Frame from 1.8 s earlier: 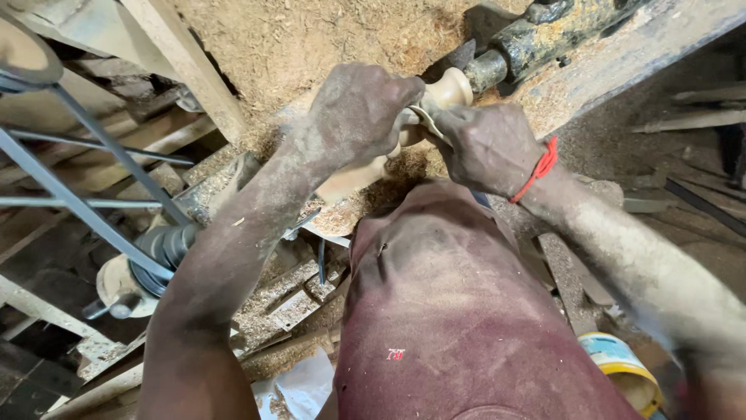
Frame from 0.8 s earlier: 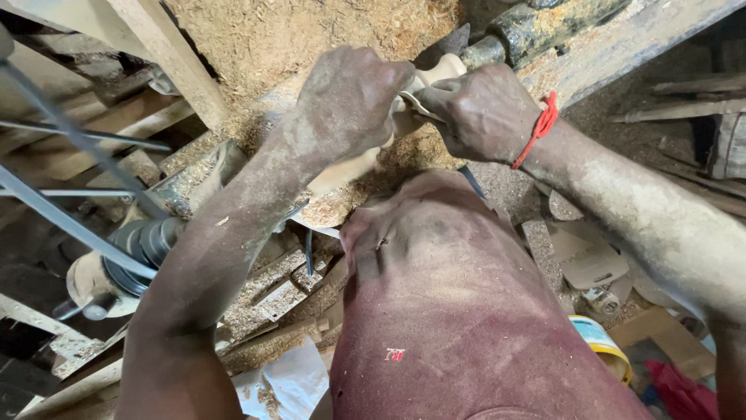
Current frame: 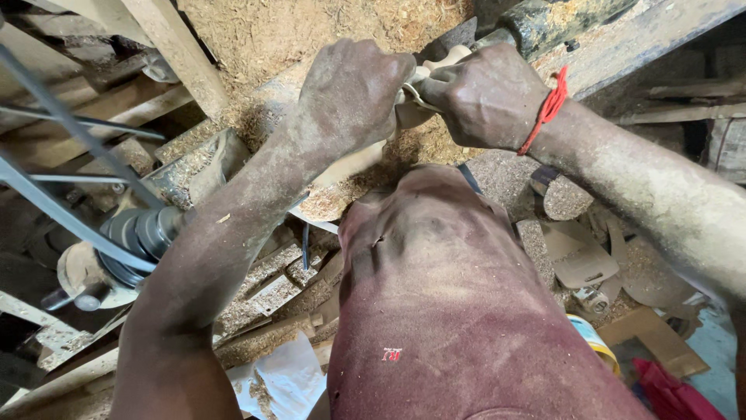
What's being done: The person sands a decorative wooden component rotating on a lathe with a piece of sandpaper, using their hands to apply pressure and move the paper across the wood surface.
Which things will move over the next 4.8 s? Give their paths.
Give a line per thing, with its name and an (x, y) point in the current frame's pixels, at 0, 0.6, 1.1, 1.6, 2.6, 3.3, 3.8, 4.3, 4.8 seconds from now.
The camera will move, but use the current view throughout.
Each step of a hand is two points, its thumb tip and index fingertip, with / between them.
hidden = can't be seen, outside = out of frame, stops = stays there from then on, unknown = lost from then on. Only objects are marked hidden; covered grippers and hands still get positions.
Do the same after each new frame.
folded piece of sandpaper: (418, 96) (415, 97) (421, 101) (422, 99) (449, 106) (448, 118) (465, 88) (452, 96) (446, 83)
left hand: (406, 93)/(398, 80) (421, 110)/(393, 88) (392, 101)/(396, 81) (399, 92)/(400, 76) (416, 90)/(415, 84) (416, 88)/(430, 55) (421, 79)/(426, 66) (433, 103)/(438, 67) (416, 97)/(464, 24)
right hand: (449, 102)/(443, 93) (452, 101)/(447, 98) (447, 110)/(429, 90) (436, 115)/(420, 85) (457, 125)/(449, 118) (470, 155)/(472, 78) (462, 97)/(452, 78) (457, 87)/(442, 84) (456, 76)/(463, 61)

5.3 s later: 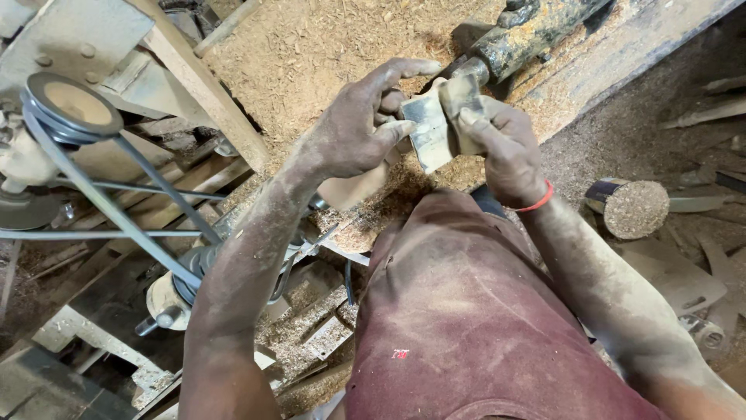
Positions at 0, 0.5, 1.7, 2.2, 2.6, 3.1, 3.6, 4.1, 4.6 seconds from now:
folded piece of sandpaper: (442, 124) (459, 123) (437, 126) (433, 127) (436, 117) (439, 114) (444, 112) (437, 111) (415, 122)
left hand: (403, 130)/(430, 66) (411, 129)/(410, 122) (426, 128)/(428, 90) (429, 128)/(432, 84) (425, 126)/(432, 113) (424, 124)/(435, 84) (420, 114)/(409, 115) (410, 103)/(406, 99) (392, 121)/(389, 110)
right hand: (470, 116)/(462, 135) (501, 108)/(472, 95) (448, 119)/(466, 102) (447, 122)/(457, 109) (446, 118)/(456, 112) (454, 121)/(450, 97) (439, 128)/(434, 118) (431, 128)/(434, 119) (411, 141)/(425, 127)

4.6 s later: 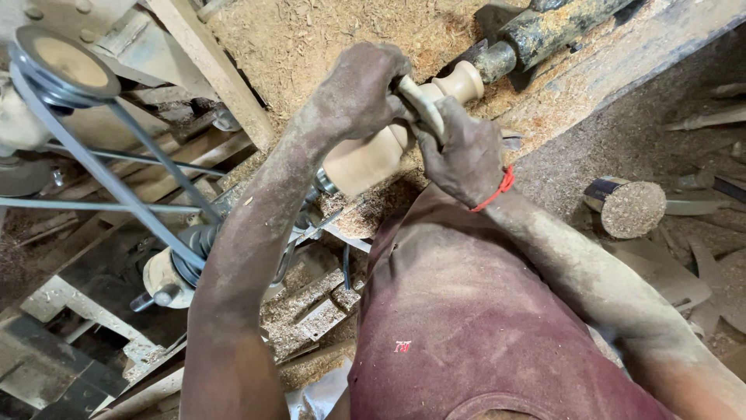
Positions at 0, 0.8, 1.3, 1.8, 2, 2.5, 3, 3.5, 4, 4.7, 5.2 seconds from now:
left hand: (398, 104)/(396, 93) (397, 106)/(405, 88) (398, 107)/(406, 87) (403, 107)/(403, 87) (403, 112)/(400, 91) (407, 116)/(397, 94) (404, 110)/(397, 91) (414, 112)/(402, 91) (414, 110)/(401, 91) (420, 111)/(397, 92) (404, 109)/(395, 91)
right hand: (417, 126)/(433, 113) (416, 131)/(431, 114) (417, 126)/(431, 111) (412, 125)/(429, 108) (413, 123)/(428, 106) (421, 122)/(427, 96) (423, 122)/(428, 99) (422, 121)/(434, 99) (424, 120)/(436, 97) (422, 115)/(435, 101) (420, 130)/(424, 115)

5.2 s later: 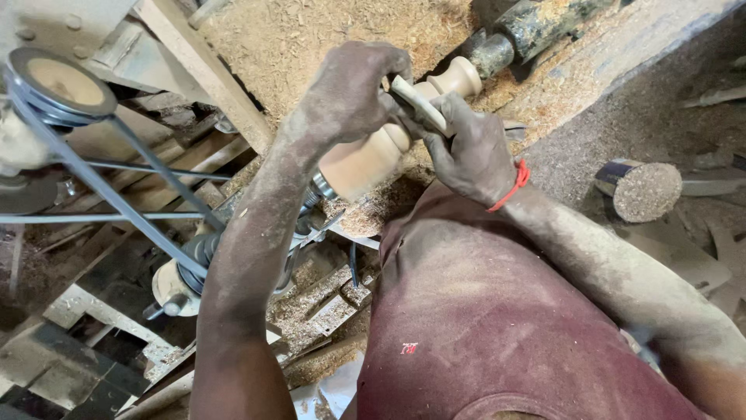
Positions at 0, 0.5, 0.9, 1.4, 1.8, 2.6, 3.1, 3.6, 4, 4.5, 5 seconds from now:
left hand: (408, 106)/(398, 88) (387, 107)/(405, 93) (385, 101)/(408, 89) (387, 107)/(406, 87) (392, 106)/(407, 87) (389, 103)/(397, 93) (384, 96)/(394, 88) (398, 100)/(397, 84) (395, 98)/(395, 90) (380, 98)/(396, 84) (384, 97)/(392, 91)
right hand: (426, 127)/(429, 112) (420, 138)/(430, 111) (419, 134)/(427, 110) (417, 135)/(426, 107) (421, 133)/(426, 106) (419, 125)/(423, 94) (418, 119)/(431, 112) (421, 117)/(429, 109) (408, 118)/(422, 110) (415, 133)/(417, 115) (414, 121)/(414, 115)

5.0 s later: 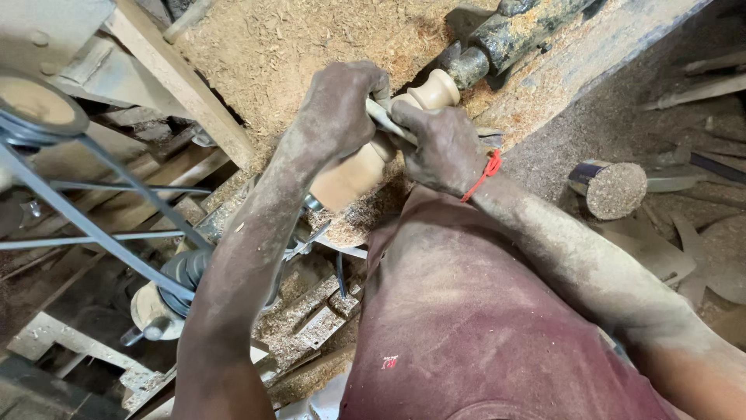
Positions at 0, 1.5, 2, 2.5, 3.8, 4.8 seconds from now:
folded piece of sandpaper: (389, 123) (398, 116) (400, 113) (401, 110) (605, 144) (556, 132)
left hand: (368, 111)/(375, 105) (375, 116)/(380, 106) (382, 112)/(377, 107) (383, 105)/(378, 103) (393, 132)/(384, 102) (380, 145)/(380, 89)
right hand: (398, 134)/(398, 128) (400, 132)/(397, 119) (410, 128)/(405, 118) (414, 122)/(406, 117) (602, 156)/(600, 168) (560, 146)/(558, 153)

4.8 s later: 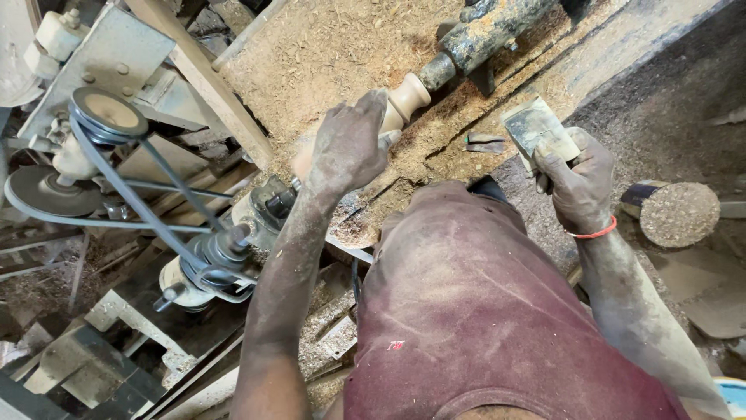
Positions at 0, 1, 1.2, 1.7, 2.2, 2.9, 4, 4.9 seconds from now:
folded piece of sandpaper: (540, 133) (526, 137) (508, 141) (476, 163) (466, 157) (454, 162) (454, 164) (435, 157)
left hand: (374, 142)/(376, 92) (408, 143)/(396, 92) (436, 156)/(432, 117) (455, 158)/(449, 135) (444, 156)/(445, 134) (438, 168)/(440, 147) (444, 171)/(433, 134) (418, 176)/(425, 167)
right hand: (543, 145)/(543, 153) (536, 155)/(526, 153) (531, 152)/(512, 147) (503, 169)/(481, 168) (484, 163)/(470, 156) (454, 165)/(460, 168) (464, 144)/(463, 163) (467, 147)/(451, 127)

